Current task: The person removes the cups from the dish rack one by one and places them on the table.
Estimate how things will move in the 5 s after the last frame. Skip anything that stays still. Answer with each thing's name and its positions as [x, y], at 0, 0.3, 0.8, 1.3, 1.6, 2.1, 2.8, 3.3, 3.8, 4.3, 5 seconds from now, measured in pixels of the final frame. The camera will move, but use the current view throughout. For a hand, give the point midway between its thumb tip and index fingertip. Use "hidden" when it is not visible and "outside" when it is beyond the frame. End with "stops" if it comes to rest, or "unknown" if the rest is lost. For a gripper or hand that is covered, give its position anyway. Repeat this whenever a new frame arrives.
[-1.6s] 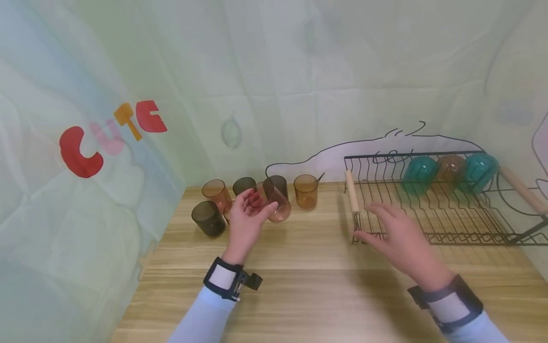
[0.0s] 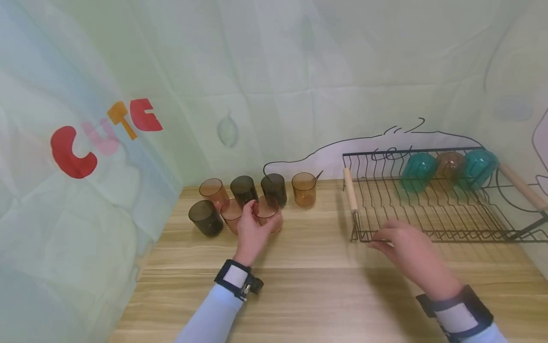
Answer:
teal translucent cup: [418, 171] [418, 171] [418, 171] [418, 171] [418, 171] [418, 171] [418, 171] [418, 171] [409, 175] [409, 174] [376, 165]
left hand: [258, 208] [258, 208] [259, 208] [256, 207] [255, 207] [272, 206] [298, 228] [304, 240] [304, 244] [301, 236] [292, 220]
right hand: [358, 244] [359, 243] [359, 243] [358, 243] [359, 243] [358, 241] [381, 191] [397, 164] [401, 169] [402, 170] [370, 166]

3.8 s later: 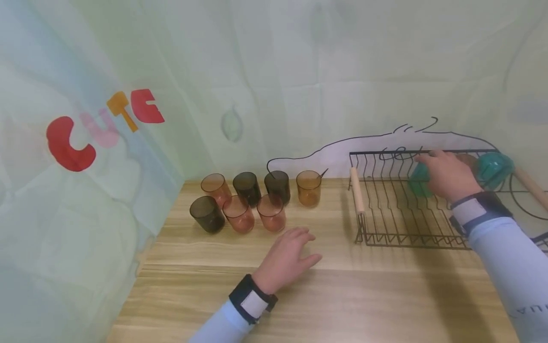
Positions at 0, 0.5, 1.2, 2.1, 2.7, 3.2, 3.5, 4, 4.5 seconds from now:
teal translucent cup: [421, 178] [423, 178] [390, 170] [334, 206] [324, 214] [322, 214] [320, 214] [306, 208] [304, 206]
left hand: [307, 245] [305, 237] [296, 220] [292, 207] [296, 206] [295, 206] [295, 205] [287, 199] [292, 199]
right hand: [410, 170] [412, 172] [380, 168] [329, 210] [319, 220] [318, 222] [320, 222] [348, 224] [363, 240]

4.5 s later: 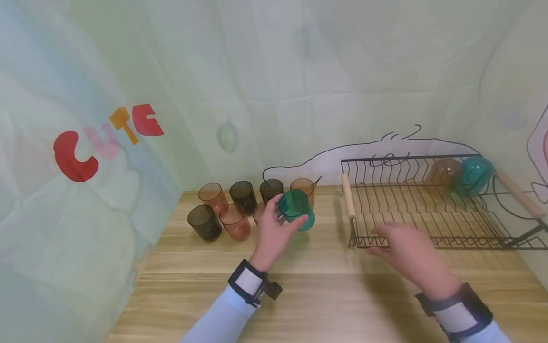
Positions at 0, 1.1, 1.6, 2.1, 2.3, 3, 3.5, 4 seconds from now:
teal translucent cup: [296, 210] [304, 218] [303, 218] [302, 218] [302, 218] [299, 223] stops
amber translucent cup: [443, 176] [443, 176] [443, 176] [443, 176] [443, 176] [443, 176] [443, 176] [430, 175]
left hand: [285, 204] [292, 211] [291, 211] [289, 211] [289, 213] [286, 227] [289, 238] [289, 240]
right hand: [354, 242] [359, 251] [359, 251] [360, 251] [360, 251] [366, 222] [407, 173] [416, 173]

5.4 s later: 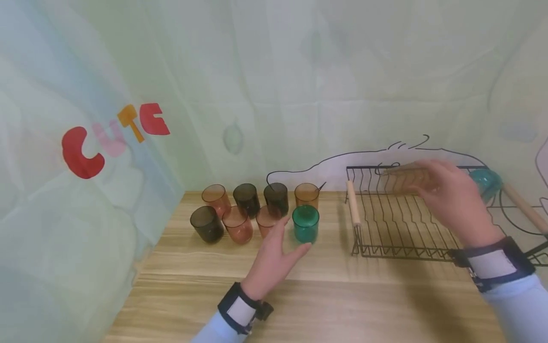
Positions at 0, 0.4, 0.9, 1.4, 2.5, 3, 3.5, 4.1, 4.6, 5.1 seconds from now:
amber translucent cup: [406, 180] [373, 191] [341, 202] [331, 205] [323, 217] [299, 211] [255, 214] [211, 240] [200, 252] [198, 253]
left hand: [288, 226] [284, 215] [290, 211] [296, 206] [304, 207] [284, 203] [241, 207] [202, 231] [193, 243] [191, 245]
right hand: [399, 175] [370, 186] [343, 198] [335, 204] [328, 219] [352, 234] [364, 254] [366, 258] stops

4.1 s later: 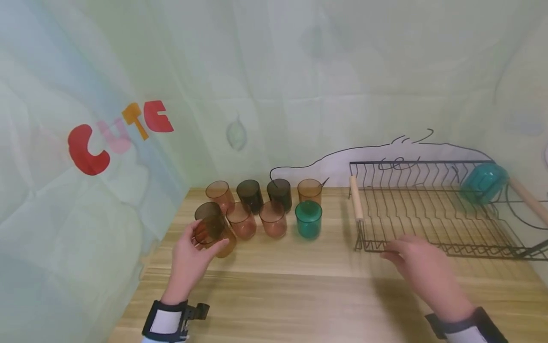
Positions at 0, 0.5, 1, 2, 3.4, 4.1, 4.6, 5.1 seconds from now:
amber translucent cup: [215, 236] [205, 248] stops
teal translucent cup: [484, 183] [484, 183] [484, 183] [484, 183] [484, 183] [465, 187] [467, 190] [423, 174]
left hand: [206, 228] [198, 239] [195, 241] [246, 220] [302, 251] [297, 253] [294, 243] [288, 232]
right hand: [370, 254] [371, 253] [371, 254] [377, 235] [441, 170] [456, 179] [453, 183] [417, 171]

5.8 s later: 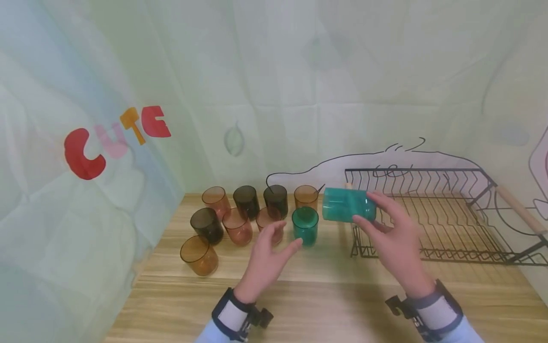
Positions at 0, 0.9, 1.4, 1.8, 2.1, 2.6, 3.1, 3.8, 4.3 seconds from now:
teal translucent cup: [348, 205] [323, 216] [316, 224] [313, 225] [310, 226] [300, 225] [267, 222] [240, 240] [238, 247]
left hand: [283, 229] [288, 218] [294, 218] [293, 218] [294, 218] [288, 218] [259, 215] [234, 234] [230, 241]
right hand: [350, 205] [327, 216] [321, 221] [319, 225] [316, 228] [319, 231] [352, 231] [368, 248] [372, 257]

